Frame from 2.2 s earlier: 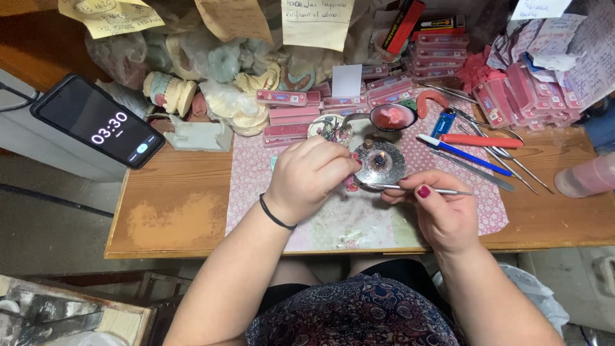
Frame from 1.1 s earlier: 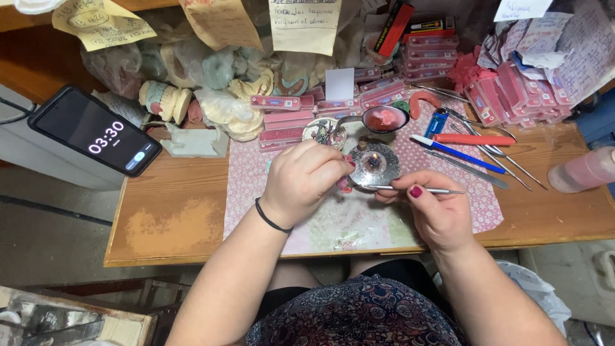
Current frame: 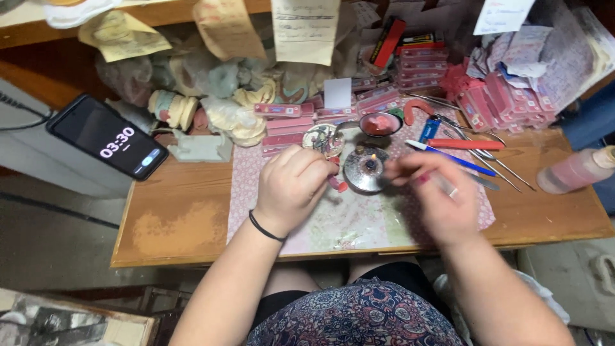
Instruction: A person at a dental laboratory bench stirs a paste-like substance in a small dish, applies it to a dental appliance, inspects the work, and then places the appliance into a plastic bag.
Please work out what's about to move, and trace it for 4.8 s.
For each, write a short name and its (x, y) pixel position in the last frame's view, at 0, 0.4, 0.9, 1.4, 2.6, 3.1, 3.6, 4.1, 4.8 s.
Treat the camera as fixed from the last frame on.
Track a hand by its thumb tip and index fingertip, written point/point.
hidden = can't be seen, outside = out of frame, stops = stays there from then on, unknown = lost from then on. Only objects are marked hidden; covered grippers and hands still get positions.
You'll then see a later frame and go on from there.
pink wax dental appliance: (335, 183) (329, 202) (328, 204) (332, 206) (337, 206) (344, 184) stops
metal wax spatula: (430, 176) (356, 190) (353, 186) (356, 190) (368, 194) (411, 173) (423, 173) (444, 167) (443, 151)
left hand: (334, 172)/(332, 170) (321, 198)/(314, 197) (204, 198)/(188, 183) (184, 189)/(156, 164) (335, 210)/(339, 182) (345, 202)/(344, 186) (349, 199)/(346, 192) (348, 198)/(346, 192) (344, 196)/(341, 189)
right hand: (410, 174)/(399, 163) (327, 214)/(349, 189) (331, 212)/(349, 193) (334, 214)/(352, 196) (351, 218)/(363, 210) (413, 176)/(404, 164) (425, 168)/(408, 164) (436, 159)/(424, 155) (444, 143)/(433, 140)

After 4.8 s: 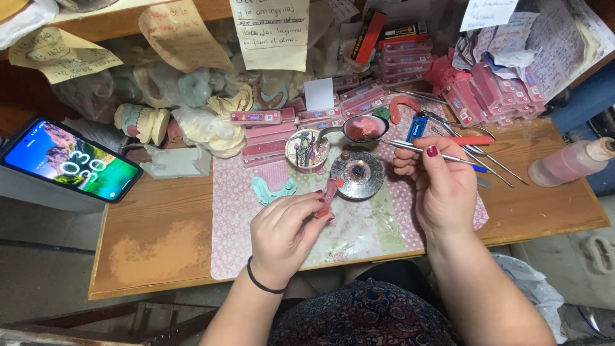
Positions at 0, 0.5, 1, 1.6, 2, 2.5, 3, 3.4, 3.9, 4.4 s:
metal wax spatula: (430, 154) (403, 187) (422, 173) (418, 170) (418, 170) (400, 183) stops
right hand: (431, 146)/(419, 143) (407, 187)/(395, 184) (427, 166)/(410, 166) (420, 162)/(406, 162) (420, 162)/(406, 162) (409, 180)/(395, 179) (411, 178)/(397, 177) (410, 176)/(396, 175) (412, 176)/(397, 176) (410, 181)/(396, 180)

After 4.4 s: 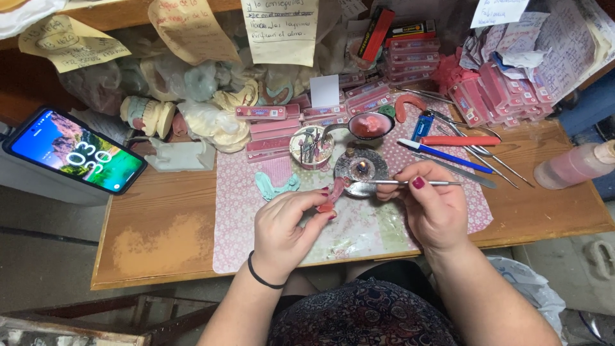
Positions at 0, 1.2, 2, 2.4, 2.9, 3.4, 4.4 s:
pink wax dental appliance: (335, 194) (334, 193) (333, 194) (333, 195) (332, 202) (335, 207) (334, 190)
metal wax spatula: (406, 183) (409, 184) (416, 171) (433, 150) (439, 175) (369, 194) (409, 179)
left hand: (330, 209)/(327, 198) (329, 210)/(325, 197) (329, 211)/(323, 198) (327, 212)/(320, 196) (321, 212)/(313, 180) (326, 218)/(320, 181) (329, 210)/(328, 188)
right hand: (414, 179)/(399, 179) (415, 181)/(400, 178) (418, 169)/(404, 163) (434, 147)/(426, 141) (434, 169)/(414, 157) (344, 218)/(365, 195) (405, 176)/(394, 164)

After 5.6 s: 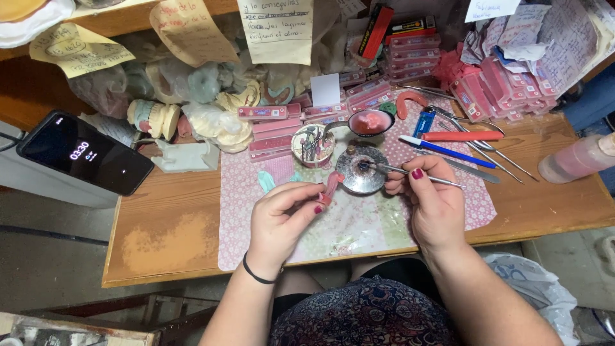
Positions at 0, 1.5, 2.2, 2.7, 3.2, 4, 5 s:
pink wax dental appliance: (331, 189) (335, 191) (339, 195) (339, 196) (339, 195) (339, 196) (337, 202)
metal wax spatula: (414, 175) (392, 207) (395, 206) (394, 206) (395, 211) (394, 206) (431, 183)
left hand: (321, 203)/(318, 186) (328, 204)/(328, 188) (328, 207)/(330, 191) (328, 206)/(330, 191) (328, 206)/(330, 191) (326, 206)/(328, 191) (319, 204)/(321, 187)
right hand: (415, 170)/(408, 167) (393, 211)/(379, 207) (395, 212)/(380, 208) (395, 207)/(381, 204) (390, 215)/(377, 212) (393, 210)/(381, 207) (408, 171)/(392, 163)

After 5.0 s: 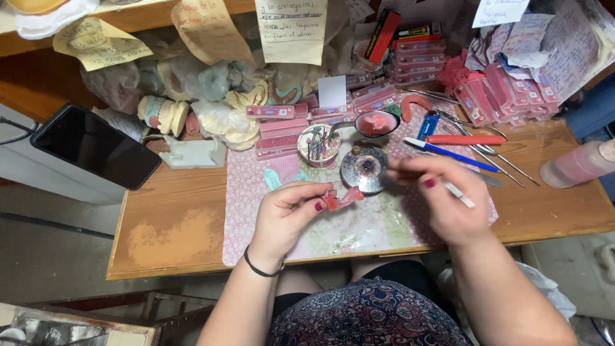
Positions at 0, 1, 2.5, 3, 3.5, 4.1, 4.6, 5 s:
pink wax dental appliance: (343, 200) (344, 215) (338, 217) (337, 217) (338, 216) (340, 223) (342, 222) (335, 216)
metal wax spatula: (437, 183) (393, 214) (396, 204) (398, 204) (399, 204) (384, 194) (439, 145) (443, 141)
left hand: (326, 202)/(328, 185) (333, 218)/(334, 192) (328, 213)/(333, 189) (327, 211)/(332, 189) (326, 211)/(332, 189) (329, 214)/(336, 192) (328, 217)/(334, 195) (325, 210)/(329, 190)
right hand: (415, 171)/(399, 163) (371, 220)/(372, 219) (393, 213)/(377, 207) (395, 213)/(378, 207) (394, 211)/(378, 204) (392, 187)/(375, 190) (446, 140)/(428, 135) (438, 137)/(429, 132)

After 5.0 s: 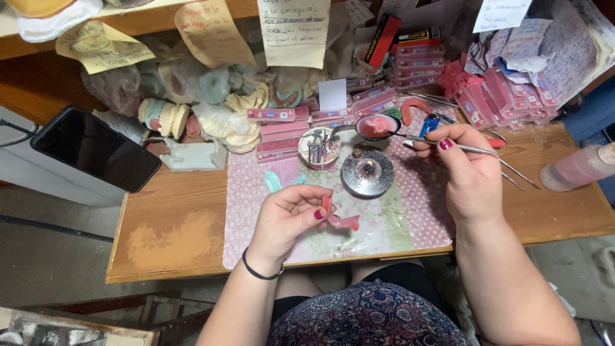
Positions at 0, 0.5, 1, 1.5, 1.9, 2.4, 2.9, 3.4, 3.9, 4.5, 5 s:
pink wax dental appliance: (337, 218) (335, 215) (334, 217) (335, 201) (336, 193) (336, 185) (332, 182) (335, 187) (340, 194) (340, 194) (338, 188)
metal wax spatula: (445, 144) (390, 218) (372, 215) (377, 217) (417, 177) (417, 179) (417, 176) (415, 188) (401, 196) (409, 190) (417, 175)
left hand: (327, 212)/(330, 192) (324, 204)/(327, 187) (326, 205)/(327, 188) (329, 210)/(321, 182) (337, 206)/(323, 190) (335, 190)/(331, 172) (325, 180)/(330, 162) (325, 187)/(333, 166) (329, 192)/(339, 172) (328, 193)/(337, 173) (329, 188)/(333, 170)
right hand: (440, 140)/(431, 135) (362, 231)/(364, 223) (359, 229)/(364, 229) (351, 219)/(359, 216) (409, 173)/(397, 164) (413, 173)/(399, 167) (417, 171)/(401, 169) (417, 183)/(399, 180) (405, 194)/(390, 193) (414, 186)/(398, 185) (420, 169)/(403, 166)

